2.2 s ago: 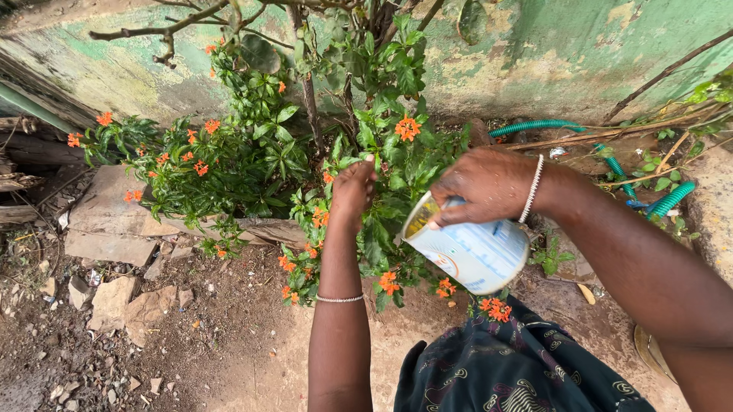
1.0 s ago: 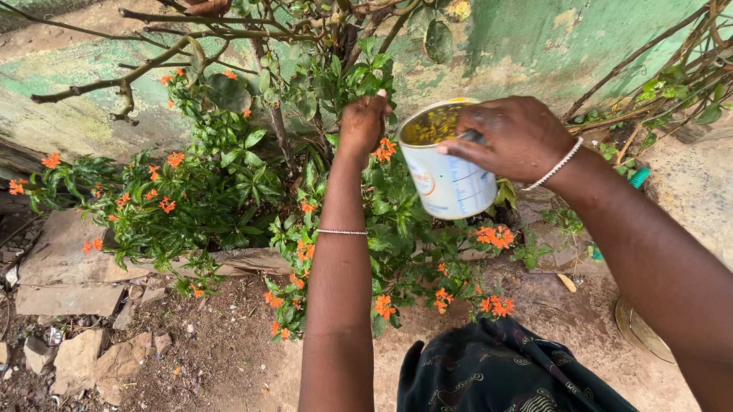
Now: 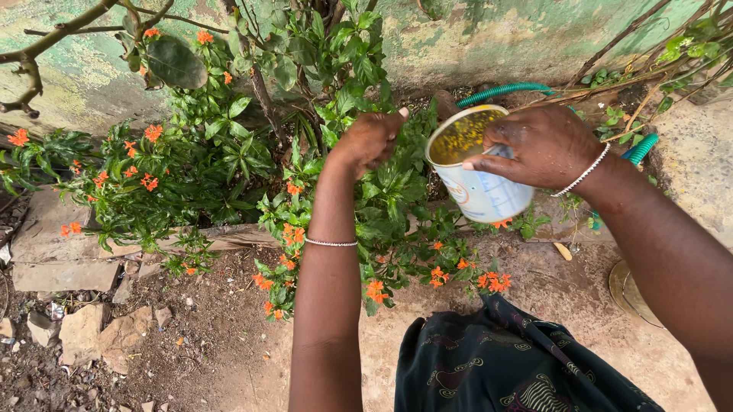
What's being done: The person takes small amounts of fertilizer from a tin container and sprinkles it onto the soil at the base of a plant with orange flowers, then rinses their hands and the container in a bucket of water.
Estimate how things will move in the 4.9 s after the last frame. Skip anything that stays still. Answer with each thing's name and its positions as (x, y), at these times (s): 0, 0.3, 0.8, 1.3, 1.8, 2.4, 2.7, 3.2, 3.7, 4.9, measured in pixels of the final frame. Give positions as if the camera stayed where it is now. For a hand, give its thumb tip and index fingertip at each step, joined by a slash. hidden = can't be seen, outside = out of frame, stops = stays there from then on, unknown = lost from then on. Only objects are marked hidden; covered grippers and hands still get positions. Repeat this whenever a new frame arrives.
white and blue tin can: (481, 167) (470, 243) (482, 202) (486, 225) (474, 228) (496, 160) (538, 210) (503, 154) (550, 222) (536, 226)
left hand: (404, 115)/(399, 135) (415, 150)/(405, 168) (411, 196)/(390, 215) (271, 201)/(273, 221) (329, 164)/(330, 183) (306, 109)/(308, 134) (374, 91)/(373, 117) (433, 83)/(433, 103) (406, 97)/(413, 93) (449, 151)/(453, 156)
right hand: (473, 169)/(494, 150) (443, 227)/(456, 205) (465, 204)/(483, 182) (478, 225)/(491, 203) (434, 227)/(441, 205) (488, 158)/(512, 142) (509, 195)/(531, 177) (496, 156)/(524, 138) (526, 213)/(548, 195) (529, 225)/(552, 210)

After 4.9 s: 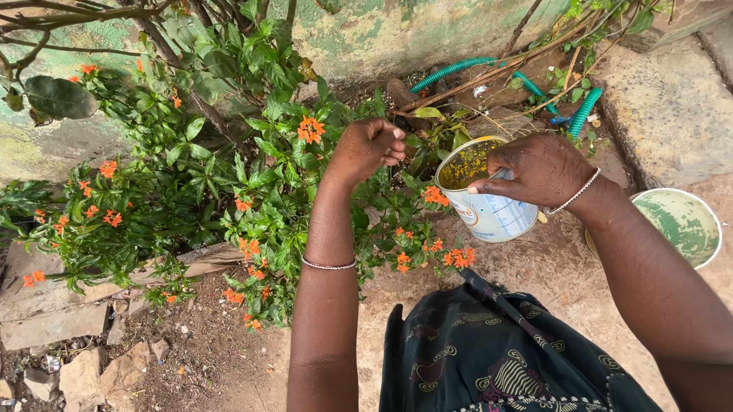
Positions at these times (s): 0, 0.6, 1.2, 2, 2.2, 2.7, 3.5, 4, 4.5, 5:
white and blue tin can: (488, 192) (501, 238) (561, 243) (591, 311) (570, 309) (542, 284) (396, 285) (450, 290) (321, 283) (380, 285)
left hand: (395, 133)/(400, 137) (435, 170)/(428, 182) (399, 167)/(392, 188) (424, 215)/(429, 219) (460, 230)/(464, 241) (408, 205)/(403, 232) (344, 224)/(358, 237) (338, 256)/(339, 268) (278, 194)/(287, 215) (176, 182)/(190, 195)
right hand: (480, 193)/(501, 174) (472, 232)/(493, 211) (553, 236)/(581, 223) (584, 308)/(600, 296) (549, 303)/(565, 291) (537, 289)/(559, 271) (386, 302)/(399, 272) (432, 295)/(450, 270) (276, 288)/(292, 240) (346, 287)/(366, 250)

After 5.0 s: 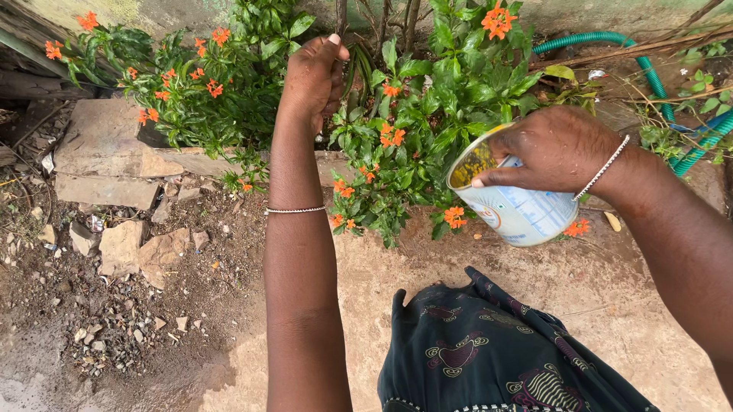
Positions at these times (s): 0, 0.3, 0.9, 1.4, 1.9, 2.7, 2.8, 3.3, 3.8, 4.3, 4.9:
white and blue tin can: (513, 192) (451, 187) (475, 185) (436, 212) (475, 165) (520, 79) (570, 65) (586, 210) (567, 196) (612, 171) (527, 209)
left hand: (334, 38)/(343, 56) (385, 93)/(378, 113) (406, 176)/(398, 195) (366, 161)/(363, 175) (345, 149)/(334, 171) outside/(458, 22) outside outside (472, 37)/(475, 25) (530, 100)/(534, 73) (545, 208)/(540, 182)
right hand: (480, 183)/(505, 157) (404, 172)/(431, 145) (458, 184)/(479, 157) (395, 206)/(417, 183) (460, 171)/(489, 148) (507, 62)/(554, 43) (556, 61)/(604, 43) (576, 193)/(602, 186) (564, 195)/(590, 191) (599, 161)/(626, 153) (565, 163)/(554, 165)

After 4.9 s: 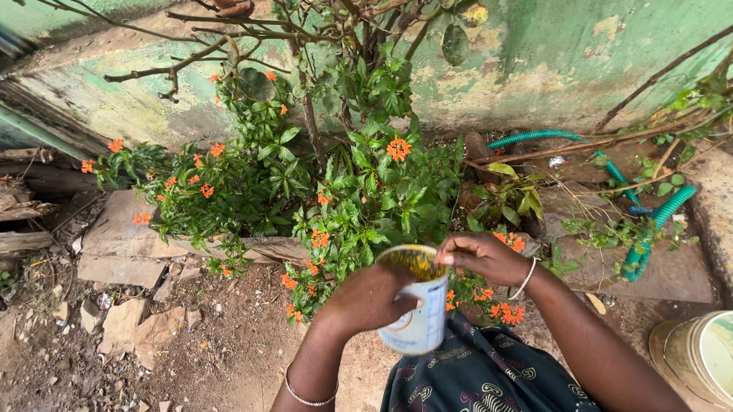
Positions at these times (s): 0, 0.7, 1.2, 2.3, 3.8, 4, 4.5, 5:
white and blue tin can: (412, 302) (339, 229) (336, 307) (338, 287) (345, 293) (355, 282) (278, 321) (274, 342)
left hand: (414, 302)/(416, 279) (356, 230)/(344, 216) (353, 282)/(338, 271) (363, 260)/(357, 244) (375, 260)/(358, 244) (392, 255)/(368, 238) (294, 295)/(268, 289) (285, 318)/(263, 306)
right hand: (446, 261)/(444, 262) (345, 115)/(335, 116) (382, 157)/(386, 157) (413, 187)/(413, 177) (373, 211)/(378, 217) (361, 215)/(358, 215) (320, 232)/(319, 241) (355, 155)/(349, 143)

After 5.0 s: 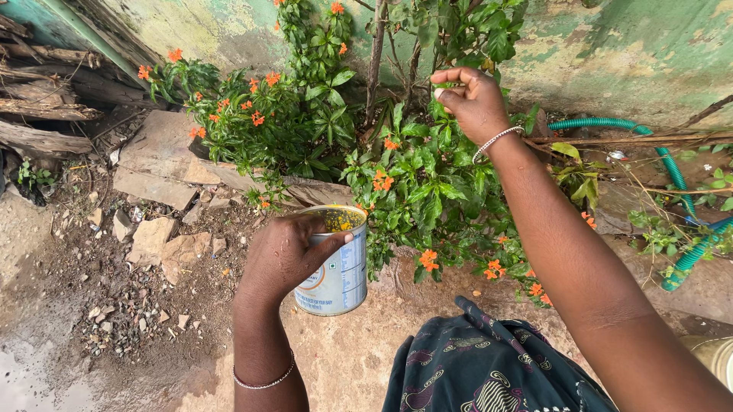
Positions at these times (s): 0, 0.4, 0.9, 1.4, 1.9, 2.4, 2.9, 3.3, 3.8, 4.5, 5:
white and blue tin can: (331, 261) (445, 232) (425, 187) (403, 205) (425, 205) (446, 190) (536, 232) (523, 170) (574, 185) (453, 174) (536, 183)
left hand: (348, 240)/(324, 226) (484, 210)/(469, 192) (457, 161)/(436, 143) (432, 176)/(405, 169) (452, 182)/(427, 174) (444, 180)/(427, 178) (484, 180)/(477, 190) (485, 123)/(496, 128) (443, 17)/(450, 38) (407, 131)/(412, 140) (335, 101)/(334, 127)
right hand: (437, 95)/(434, 81) (440, 144)/(432, 142) (486, 52)/(496, 61) (512, 72)/(534, 65) (502, 105)/(517, 97) (462, 142)/(445, 126) (523, 215)/(527, 207) (491, 128)/(507, 130) (555, 156)/(575, 152) (418, 146)/(435, 142) (508, 147)/(523, 141)

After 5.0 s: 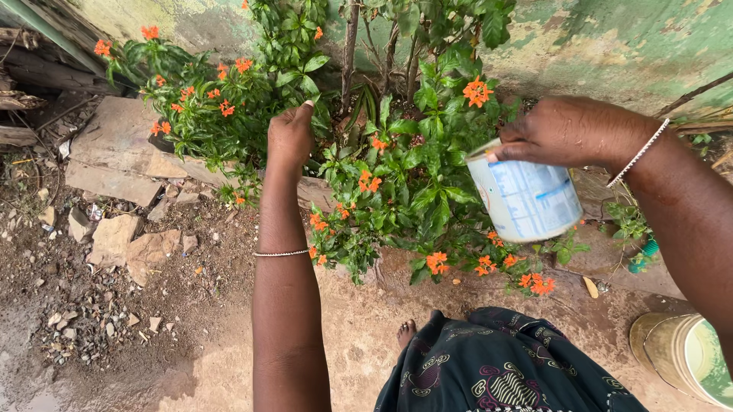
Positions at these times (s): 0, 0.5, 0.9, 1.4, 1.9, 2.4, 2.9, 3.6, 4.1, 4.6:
white and blue tin can: (523, 190) (498, 196) (598, 208) (615, 256) (529, 169) (582, 128) (519, 194) (554, 239) outside outside
left hand: (309, 101)/(309, 129) (473, 134)/(479, 142) (532, 96)/(520, 124) (530, 101)/(525, 120) (477, 136)/(487, 146) (438, 25)/(442, 53) (458, 163)/(451, 179) (455, 189)/(459, 189) (464, 295)/(482, 271) (519, 327)/(518, 322)
right hand: (494, 153)/(509, 145) (456, 152)/(474, 150) (577, 160)/(603, 157) (565, 213)/(591, 223) (547, 100)/(530, 127) (635, 130)/(609, 122) (579, 213)/(546, 202) (610, 262)/(591, 259) outside outside

